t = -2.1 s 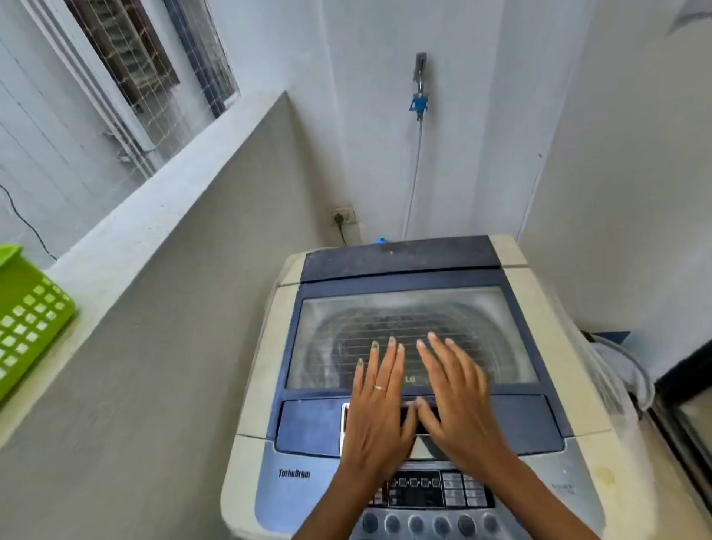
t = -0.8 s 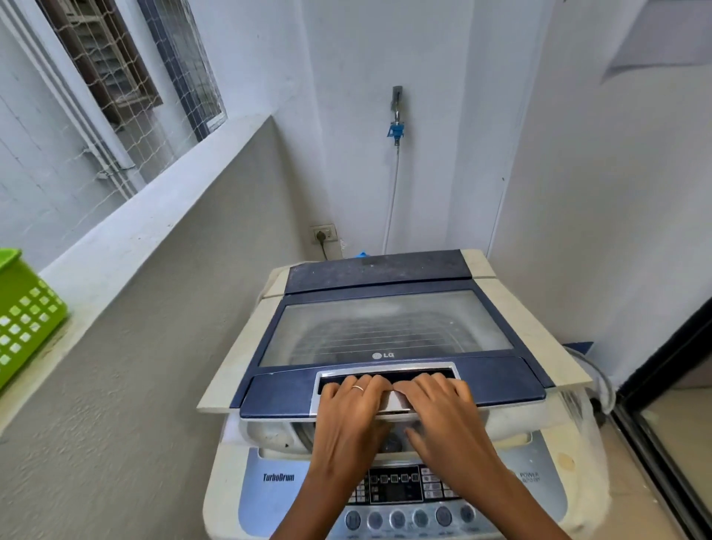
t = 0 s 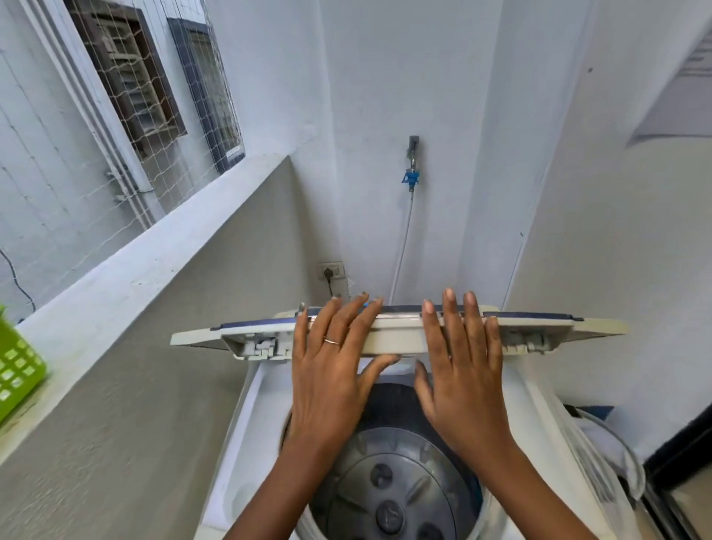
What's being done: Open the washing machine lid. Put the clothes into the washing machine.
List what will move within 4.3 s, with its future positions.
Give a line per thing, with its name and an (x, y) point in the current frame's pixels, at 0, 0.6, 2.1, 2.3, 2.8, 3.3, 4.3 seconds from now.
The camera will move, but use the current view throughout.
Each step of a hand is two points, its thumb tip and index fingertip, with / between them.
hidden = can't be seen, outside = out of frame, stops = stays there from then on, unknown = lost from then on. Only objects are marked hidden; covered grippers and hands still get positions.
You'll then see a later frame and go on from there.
washing machine lid with window: (396, 331) (393, 300) (392, 284) (391, 288) (393, 270) stops
left hand: (393, 347)/(373, 298) (388, 256)/(368, 212) (385, 231)/(358, 189) (382, 252)/(353, 206) (414, 378)/(392, 320) outside (648, 515)/(619, 491)
right hand: (420, 358)/(433, 297) (407, 282)/(419, 209) (401, 257)/(414, 180) (412, 276)/(422, 203) (432, 394)/(455, 329) outside (673, 505)/(661, 493)

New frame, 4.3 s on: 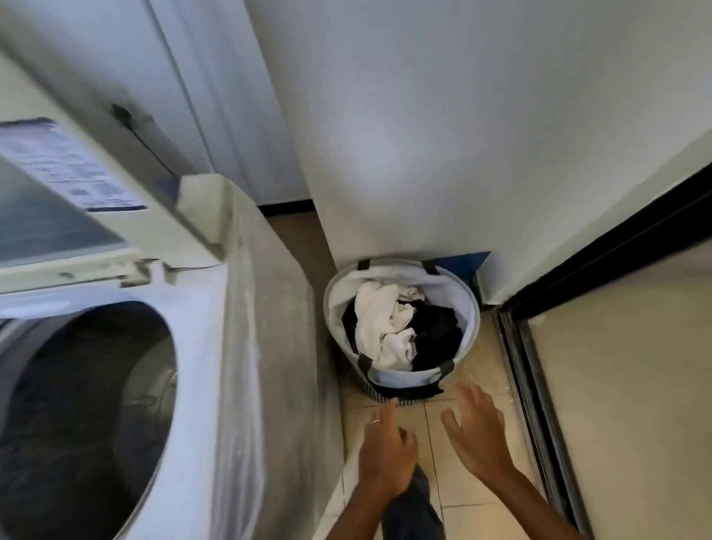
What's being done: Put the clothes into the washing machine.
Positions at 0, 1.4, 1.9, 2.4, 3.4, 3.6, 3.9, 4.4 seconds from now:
white garment: (382, 325) (389, 288) (195, 354) outside outside outside outside outside
left hand: (410, 424)/(397, 392) (350, 269)/(369, 288) unknown
right hand: (447, 406)/(447, 386) (389, 289)/(402, 262) (44, 408)/(213, 342) unknown

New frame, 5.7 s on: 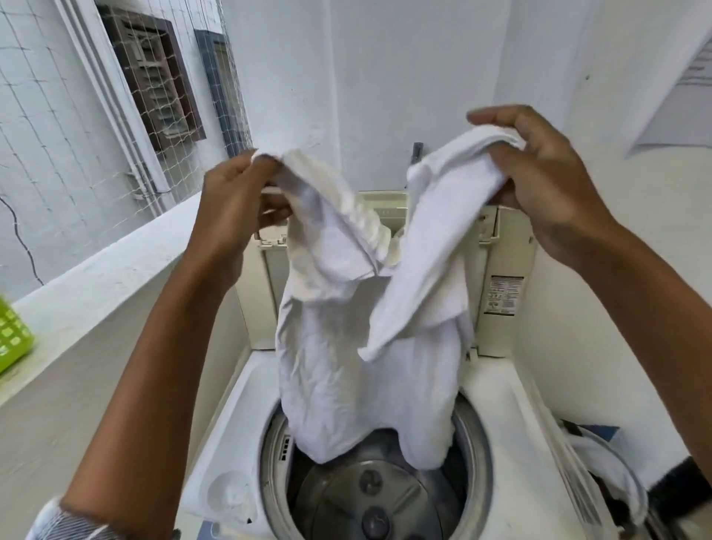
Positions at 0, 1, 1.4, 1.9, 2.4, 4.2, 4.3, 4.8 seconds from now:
white garment: (376, 317) (392, 494) stops
black trousers: hidden (588, 478) (588, 478) (588, 478) (588, 478) (640, 362) (633, 359) (614, 314)
left hand: (275, 160)/(292, 172) (409, 471)/(411, 450) (550, 450)/(556, 429) (701, 509)/(679, 501) (572, 492)/(562, 482) (593, 378)/(621, 383) (598, 361)/(629, 368) (575, 290)/(633, 299)
right hand: (493, 150)/(469, 118) (434, 464)/(421, 448) (569, 441)/(555, 427) (667, 488)/(655, 480) (596, 516)/(559, 459) outside/(709, 304) (697, 303)/(697, 303) (684, 267)/(693, 276)

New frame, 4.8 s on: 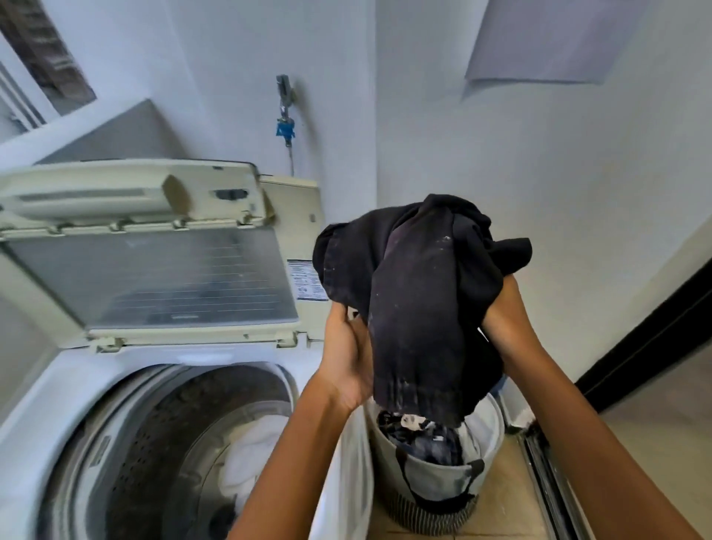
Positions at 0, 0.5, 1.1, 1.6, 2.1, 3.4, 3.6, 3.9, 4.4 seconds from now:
black trousers: (421, 298) (189, 288) (79, 340) (87, 331) (47, 359) (232, 481) (232, 481) (232, 481) hidden
left hand: (351, 282)/(398, 295) outside/(47, 301) outside outside outside (227, 426)/(243, 417) (306, 438)/(318, 430) (460, 485)/(461, 464) (433, 460)/(421, 442)
right hand: (459, 252)/(460, 266) (169, 241)/(171, 226) (165, 314)/(161, 286) (236, 341)/(199, 361) outside (259, 416)/(257, 418) (325, 427)/(316, 428) (439, 458)/(432, 454) (461, 437)/(459, 444)

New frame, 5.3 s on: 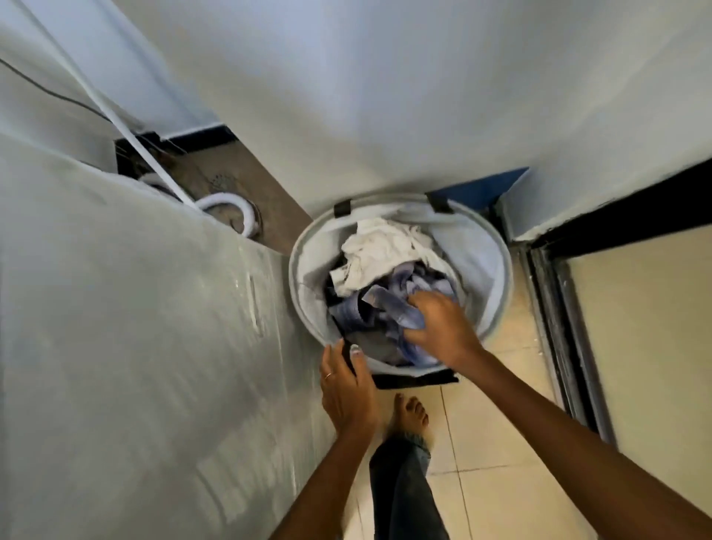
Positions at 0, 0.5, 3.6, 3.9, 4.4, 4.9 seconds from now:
blue plaid shirt: (398, 310) (467, 329) hidden hidden hidden outside
left hand: (350, 347)/(341, 340) (369, 322)/(382, 334) unknown
right hand: (403, 313)/(414, 320) (476, 275)/(471, 280) unknown

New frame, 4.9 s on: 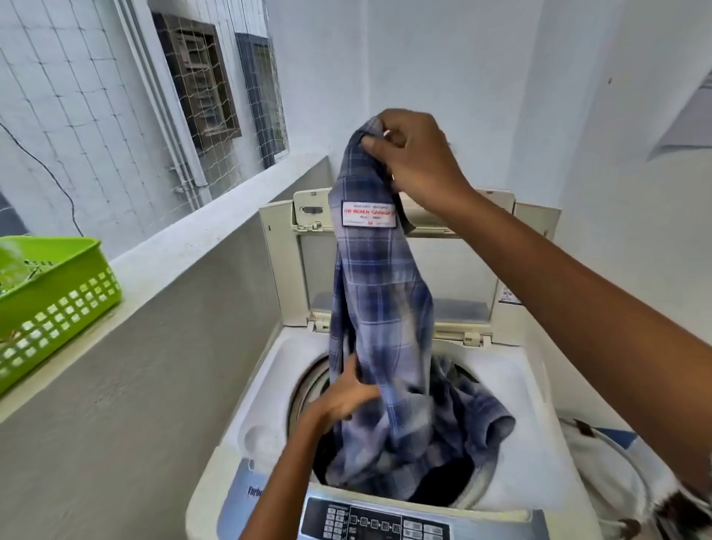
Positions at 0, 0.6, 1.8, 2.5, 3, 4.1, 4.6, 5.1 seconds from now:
blue plaid shirt: (387, 345) (375, 278) (374, 468) stops
black and white leaf-print garment: hidden hidden hidden (621, 430) (568, 465) (599, 446) (599, 407) (598, 333)
left hand: (399, 385)/(370, 347) (346, 348)/(336, 331) (464, 419)/(468, 401) (709, 500)/(711, 492) (577, 492)/(565, 478) (556, 447)/(567, 462) unknown
right hand: (366, 137)/(369, 149) (429, 84)/(426, 98) (503, 400)/(490, 401) outside/(706, 505) (580, 477)/(577, 476) (616, 467)/(605, 441) unknown

